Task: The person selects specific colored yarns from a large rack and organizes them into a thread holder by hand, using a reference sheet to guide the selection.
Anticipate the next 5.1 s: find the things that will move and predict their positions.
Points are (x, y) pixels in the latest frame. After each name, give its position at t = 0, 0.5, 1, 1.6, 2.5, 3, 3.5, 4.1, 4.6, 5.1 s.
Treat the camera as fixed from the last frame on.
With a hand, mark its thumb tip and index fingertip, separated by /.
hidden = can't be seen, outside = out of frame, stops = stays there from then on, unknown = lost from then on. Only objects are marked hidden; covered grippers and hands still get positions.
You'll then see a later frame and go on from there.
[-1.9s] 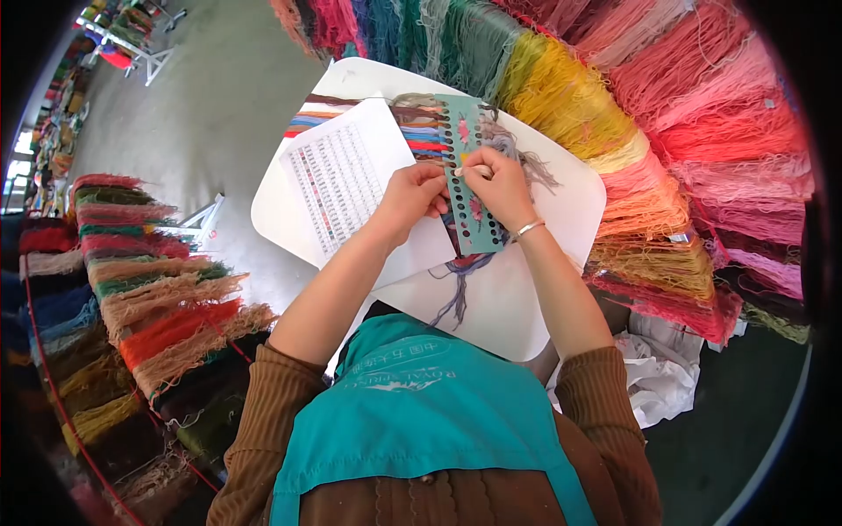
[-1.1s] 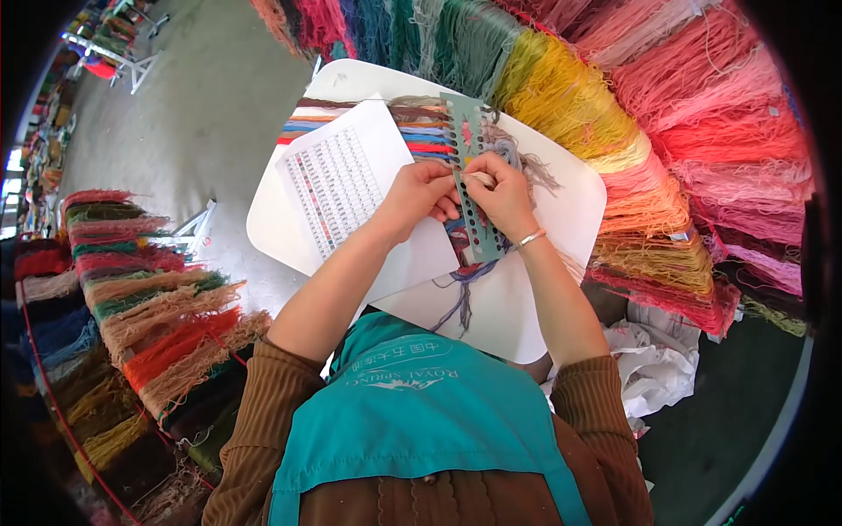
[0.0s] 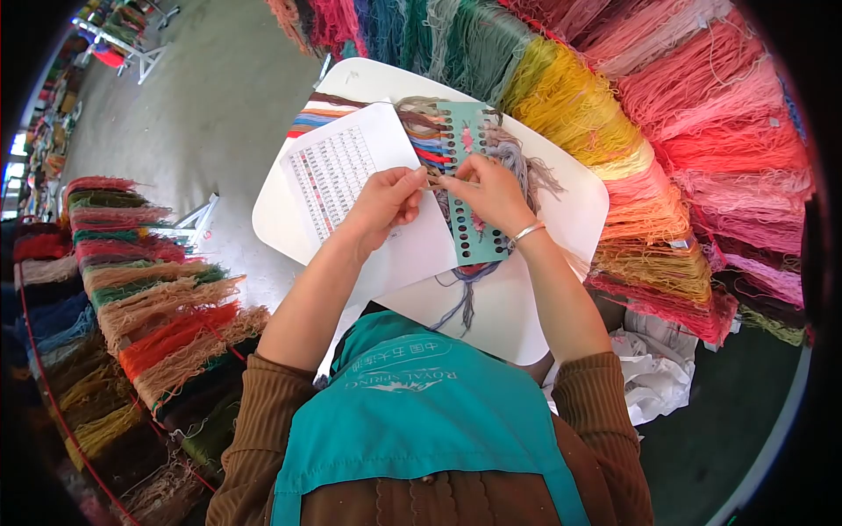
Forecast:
printed reference sheet: (363, 203) (363, 203) (363, 203) (363, 203) (363, 203) (363, 203) (363, 203) (357, 215) (368, 218) (379, 232)
beige yarn bundle: (434, 178) (459, 183) (380, 156) (370, 193) (372, 190) (349, 197) (350, 125) (370, 136) stops
left hand: (424, 172)/(427, 189) (460, 187)/(463, 196) (304, 156)/(307, 153) (366, 206)/(364, 190) (349, 202)/(343, 199) (310, 206)/(305, 202) (267, 108)/(273, 79) (310, 253)/(310, 230) (340, 271)/(333, 246) (355, 288)/(348, 261)
right hand: (449, 184)/(465, 181) (450, 178)/(458, 171) (458, 168)/(458, 172) (457, 189)/(457, 179) (460, 188)/(465, 185) (455, 205)/(461, 189) stops

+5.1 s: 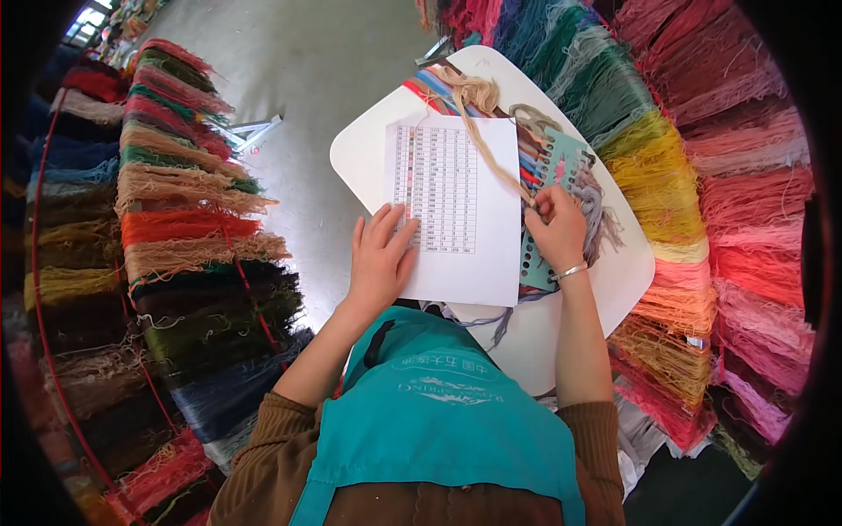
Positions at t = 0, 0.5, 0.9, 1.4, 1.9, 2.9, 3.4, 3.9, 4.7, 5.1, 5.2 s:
teal perforated thread holder: (553, 208) (553, 210) (560, 214) (578, 229) (571, 233) (574, 291) stops
printed reference sheet: (451, 210) (453, 222) (462, 234) (485, 263) (476, 270) stops
left hand: (407, 252)/(414, 223) (410, 267)/(415, 238) (420, 285)/(424, 255) (442, 324)/(450, 297) (400, 403)/(399, 391) (368, 507)/(363, 501) outside outside outside stops
right hand: (531, 213)/(541, 205) (532, 211)/(542, 202) (537, 214)/(544, 204) (557, 237)/(562, 226) (553, 239)/(560, 230) (451, 358)/(451, 356) (362, 522)/(360, 520) outside outside outside outside

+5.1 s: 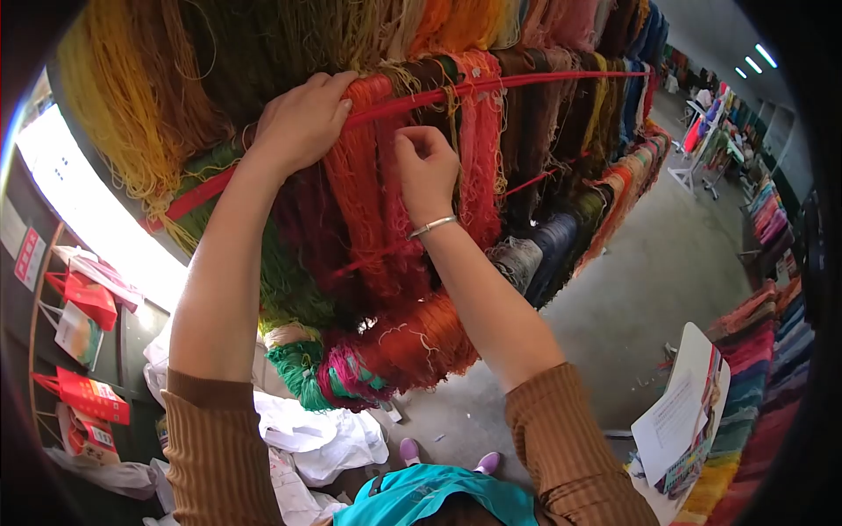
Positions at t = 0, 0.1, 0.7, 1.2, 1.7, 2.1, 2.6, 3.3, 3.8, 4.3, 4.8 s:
orange yarn bundle: hidden hidden hidden hidden hidden (390, 153) (390, 152) (395, 219) (391, 294) (422, 372) (482, 422)
right hand: (399, 136)/(399, 136) (406, 128)/(405, 128) (412, 178)/(411, 177) (400, 141)/(404, 137) (388, 133)/(392, 130) (411, 147)/(412, 147) (401, 143)/(398, 142) (408, 266)/(405, 268) (399, 376)/(401, 373) (437, 475)/(437, 474) outside

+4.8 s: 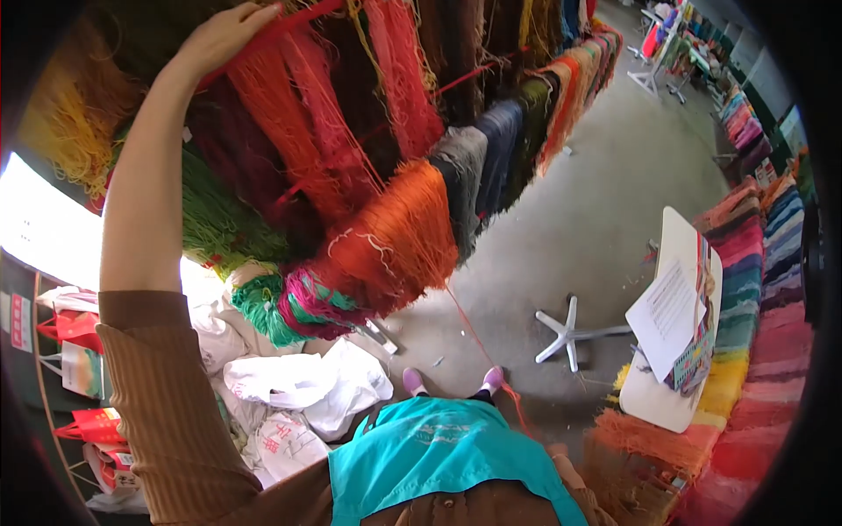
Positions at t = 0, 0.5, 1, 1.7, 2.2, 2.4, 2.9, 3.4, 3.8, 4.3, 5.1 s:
orange yarn bundle: (474, 335) (516, 344) (619, 359) (636, 307) (614, 262) (614, 248) (673, 174) (622, 236) (585, 229) (595, 240) (620, 251)
left hand: (266, 16)/(256, 7) (399, 131)/(417, 102) (593, 351)/(612, 327) (496, 312)/(499, 318) (457, 320)/(461, 325) (449, 319)/(453, 323) (479, 291)/(483, 274) (510, 198)/(517, 217) (412, 68)/(435, 75) (519, 61)/(535, 77) (627, 99)/(633, 118)
right hand: (538, 452)/(542, 452) (587, 421)/(585, 421) (638, 362)/(630, 359) (719, 287)/(706, 284) unknown

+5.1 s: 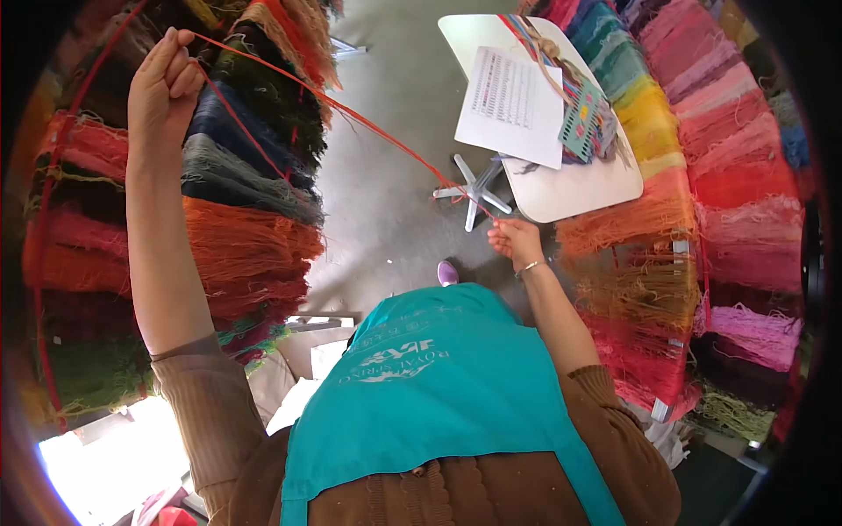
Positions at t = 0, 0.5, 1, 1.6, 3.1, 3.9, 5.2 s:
orange yarn bundle: (335, 105) (340, 101) (365, 80) (389, 128) (389, 181) (468, 224) (581, 118)
left hand: (170, 34)/(190, 33) (200, 10)/(216, 15) (308, 12)/(308, 36) (383, 67)/(363, 78) (411, 111)/(393, 113) (570, 162)/(577, 161) (569, 107)/(567, 110)
right hand: (501, 224)/(494, 225) (513, 242)/(508, 244) (509, 251)/(506, 252) (461, 197)/(460, 192) (402, 131)/(386, 103) (543, 180)/(553, 108) (587, 111)/(586, 113)

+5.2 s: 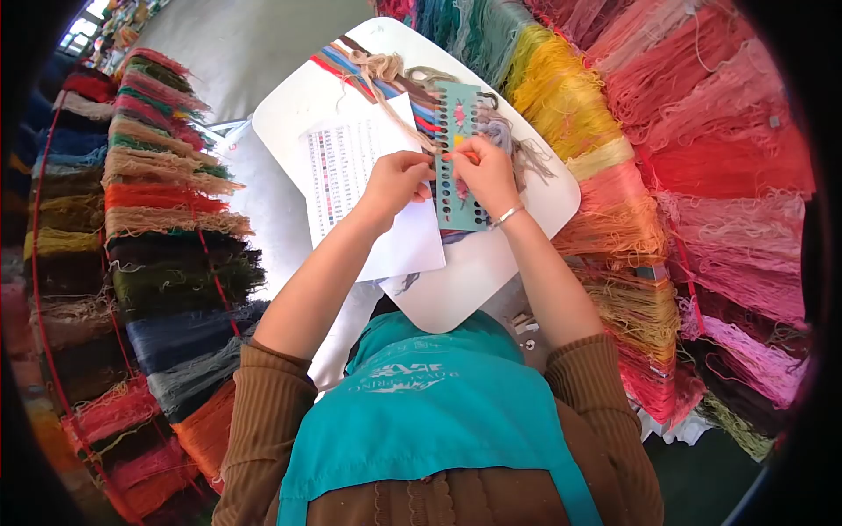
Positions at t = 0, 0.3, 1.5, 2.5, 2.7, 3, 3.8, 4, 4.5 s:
teal perforated thread holder: (459, 156) (460, 150) (454, 148) (451, 145) (453, 149) (453, 151) (439, 154) stops
orange yarn bundle: (455, 156) (455, 159) (452, 156) (377, 149) (376, 156) (344, 141) (348, 96) stops
left hand: (427, 167)/(430, 163) (439, 164)/(445, 164) (443, 162)/(443, 165) (397, 168)/(391, 163) (369, 164)/(363, 165) (309, 125)/(308, 129) (317, 176)/(321, 162) (312, 152)/(314, 136) (339, 172)/(332, 150)
right hand: (454, 155)/(454, 157) (458, 156)/(458, 158) (443, 140)/(444, 152) (450, 143)/(447, 151) (453, 161)/(446, 154) stops

